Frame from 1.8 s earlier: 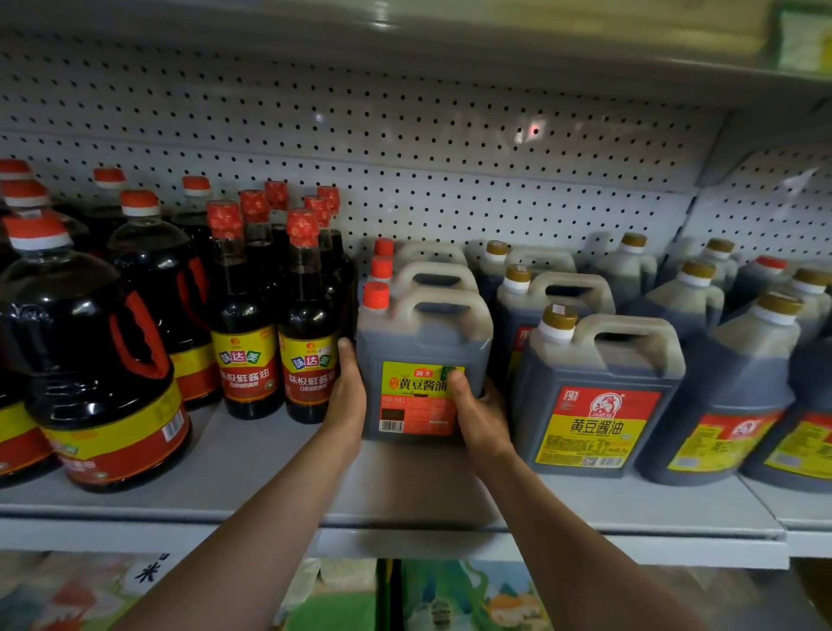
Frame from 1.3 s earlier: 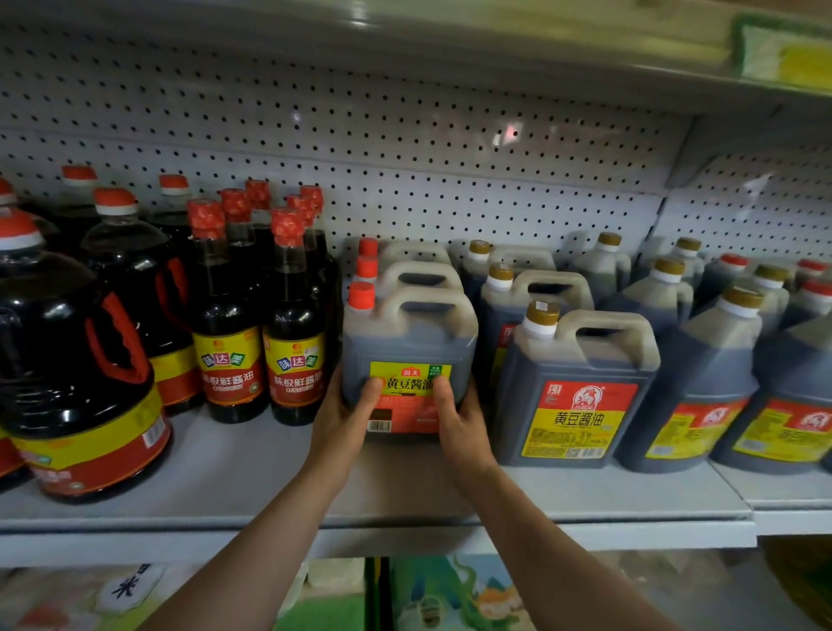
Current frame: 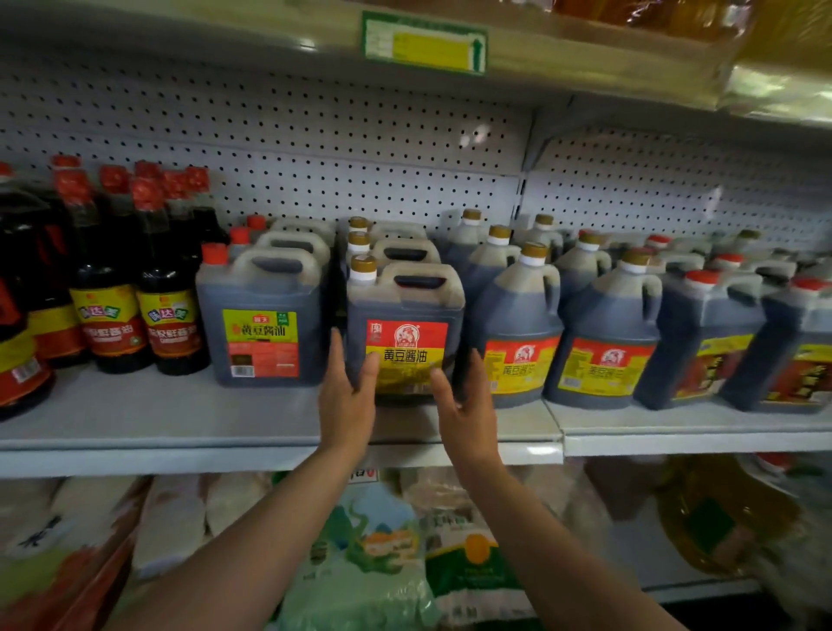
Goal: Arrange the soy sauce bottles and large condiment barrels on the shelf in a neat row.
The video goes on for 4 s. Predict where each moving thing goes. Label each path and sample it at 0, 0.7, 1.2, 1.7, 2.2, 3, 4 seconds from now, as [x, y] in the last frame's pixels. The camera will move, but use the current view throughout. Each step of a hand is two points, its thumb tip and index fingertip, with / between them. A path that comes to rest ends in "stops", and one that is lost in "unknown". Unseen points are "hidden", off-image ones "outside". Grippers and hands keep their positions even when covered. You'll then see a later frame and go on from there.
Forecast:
square soy sauce jug with gold cap: [404, 333] [397, 324] [390, 312] [391, 314] [392, 313] [392, 318] [391, 324]
left hand: [376, 350]/[335, 326] [358, 331]/[336, 318] [364, 313]/[339, 307] [343, 295]/[356, 305] [344, 298]/[361, 302] [341, 307]/[351, 306] [336, 319]/[345, 315]
right hand: [429, 362]/[466, 347] [434, 347]/[449, 333] [427, 317]/[433, 319] [410, 309]/[419, 302] [407, 312]/[417, 303] [407, 331]/[416, 322] [414, 331]/[421, 329]

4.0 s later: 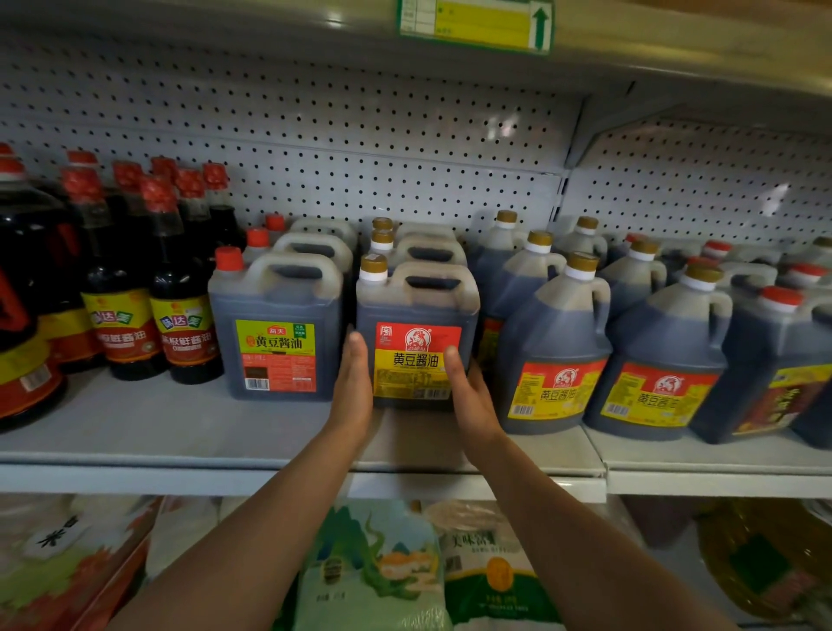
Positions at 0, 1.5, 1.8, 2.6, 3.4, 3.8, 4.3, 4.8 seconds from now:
square soy sauce jug with gold cap: [416, 338] [417, 344] [417, 344] [419, 343] [410, 341] [397, 334] stops
left hand: [357, 333]/[366, 326] [405, 218]/[392, 227] [399, 229]/[390, 231] [400, 233]/[386, 243] [395, 282]/[390, 268] [488, 188]/[488, 200] [542, 225]/[513, 257] [502, 186]/[484, 223]
right hand: [443, 350]/[449, 343] [435, 225]/[438, 242] [435, 234]/[439, 240] [462, 241]/[453, 256] [433, 253]/[436, 272] [594, 159]/[580, 179] [540, 220]/[545, 243] [522, 195]/[524, 228]

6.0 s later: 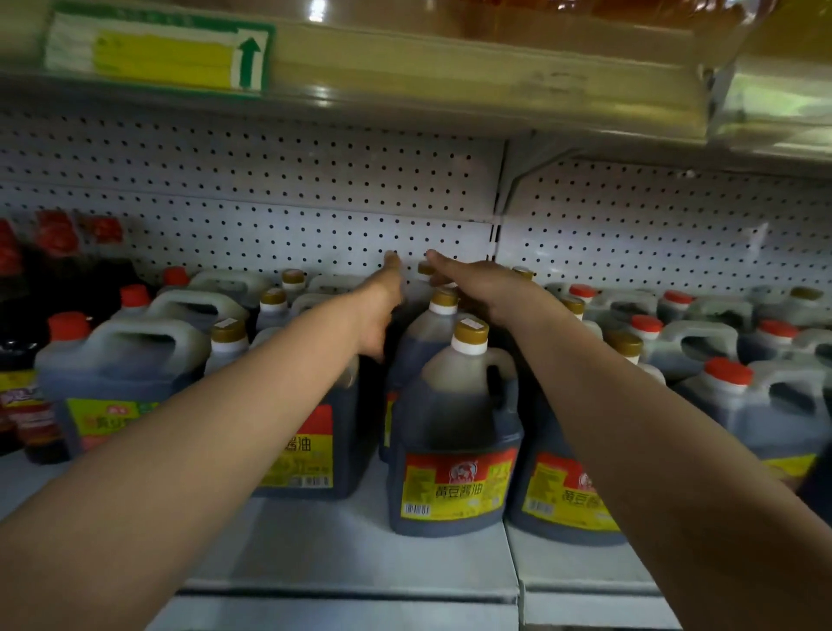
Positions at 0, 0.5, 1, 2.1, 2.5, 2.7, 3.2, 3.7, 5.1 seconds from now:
rounded soy sauce jug with gold cap: [456, 438] [456, 438] [456, 438] [462, 436] [457, 439] [450, 441] [444, 443] [444, 433] [436, 405]
rounded soy sauce jug with gold cap: [426, 345] [427, 344] [428, 343] [425, 322] stops
left hand: [397, 255]/[412, 305] [404, 275]/[430, 310] [404, 277]/[430, 303] [403, 397]/[412, 403] [396, 400]/[404, 396] [382, 399]/[400, 397] [373, 427]/[373, 400] [385, 514]/[371, 459] [384, 468]/[367, 434]
right hand: [416, 247]/[428, 283] [431, 297]/[425, 305] [423, 289]/[419, 298] [454, 345]/[466, 327] [458, 353]/[472, 346] [453, 352]/[469, 352] [462, 367]/[487, 347] [465, 486]/[489, 481] [452, 464]/[469, 465]

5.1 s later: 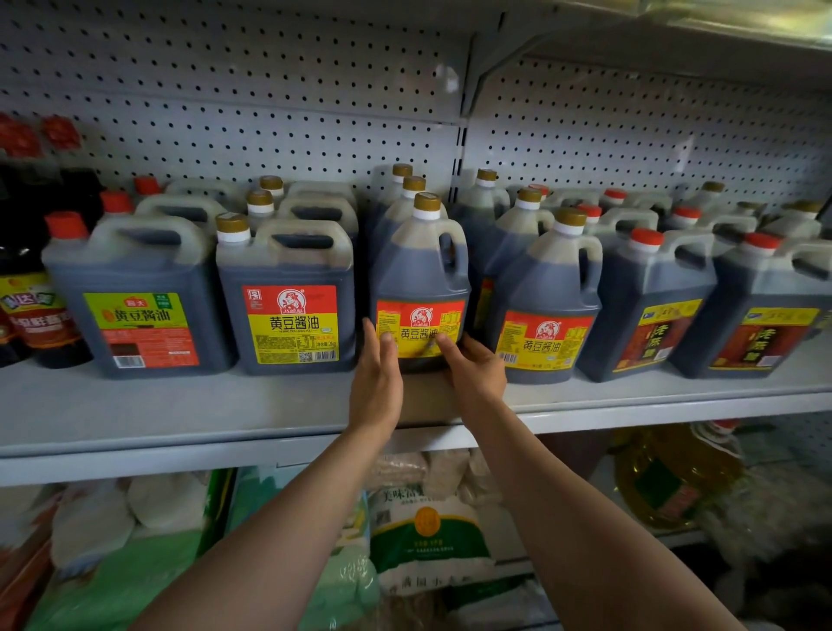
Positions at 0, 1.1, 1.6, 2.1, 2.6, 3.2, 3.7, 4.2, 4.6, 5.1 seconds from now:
rounded soy sauce jug with gold cap: [512, 237] [512, 237] [512, 237] [512, 237] [512, 237] [523, 225] [509, 222] [507, 222] [509, 222] [498, 224]
left hand: [387, 329]/[366, 312] [393, 339]/[367, 319] [478, 343]/[462, 323] [534, 328]/[487, 324] [514, 331]/[488, 323] [526, 189]/[493, 227] [509, 194]/[490, 234] [523, 191]/[494, 222] [531, 189]/[493, 224] [521, 247]/[521, 251]
right hand: [437, 332]/[449, 337] [438, 337]/[443, 341] [557, 330]/[559, 347] [560, 353]/[574, 330] [561, 349]/[559, 328] [585, 178]/[553, 214] [564, 183]/[531, 231] [561, 187]/[524, 220] [558, 190]/[528, 222] [584, 211]/[561, 218]

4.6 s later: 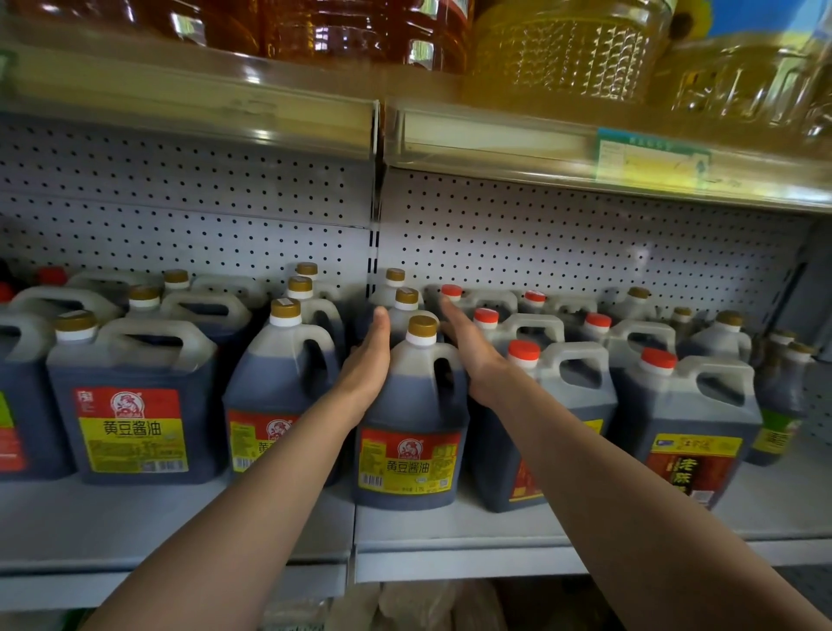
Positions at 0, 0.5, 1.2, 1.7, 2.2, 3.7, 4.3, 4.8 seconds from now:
left hand: [385, 299]/[384, 326] [371, 358]/[390, 359] [364, 448]/[351, 425] [376, 463]/[344, 430] [378, 452]/[345, 423] [288, 475]/[286, 458] [253, 463]/[229, 442] [252, 459]/[226, 439]
right hand: [435, 297]/[419, 325] [453, 320]/[445, 324] [437, 452]/[447, 435] [437, 452]/[453, 434] [437, 445]/[452, 427] [429, 485]/[436, 473] [325, 464]/[342, 452] [316, 448]/[332, 440]

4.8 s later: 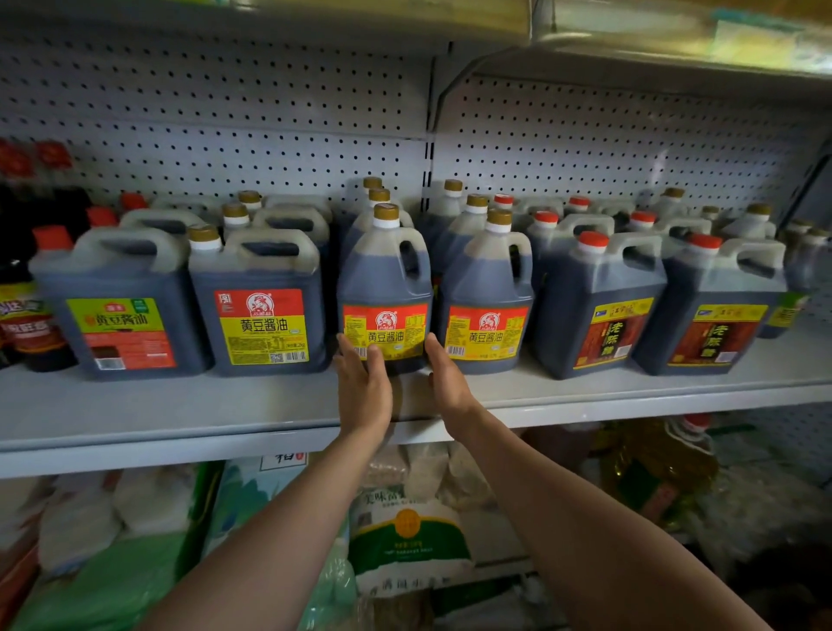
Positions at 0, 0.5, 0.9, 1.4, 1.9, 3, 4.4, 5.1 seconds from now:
vinegar jug with red cap: [563, 238] [563, 238] [563, 238] [563, 238] [563, 238] [563, 238] [575, 238] [583, 235]
left hand: [371, 343]/[338, 333] [368, 348]/[342, 340] [539, 347]/[524, 327] [589, 335]/[555, 320] [581, 335]/[544, 321] [601, 171]/[569, 204] [585, 142]/[531, 187] [570, 167]/[535, 203]
right hand: [423, 331]/[419, 333] [440, 339]/[423, 342] [645, 335]/[634, 335] [640, 331]/[638, 332] [642, 336]/[633, 333] [605, 186]/[591, 206] [571, 212]/[573, 223] [581, 209]/[583, 222]

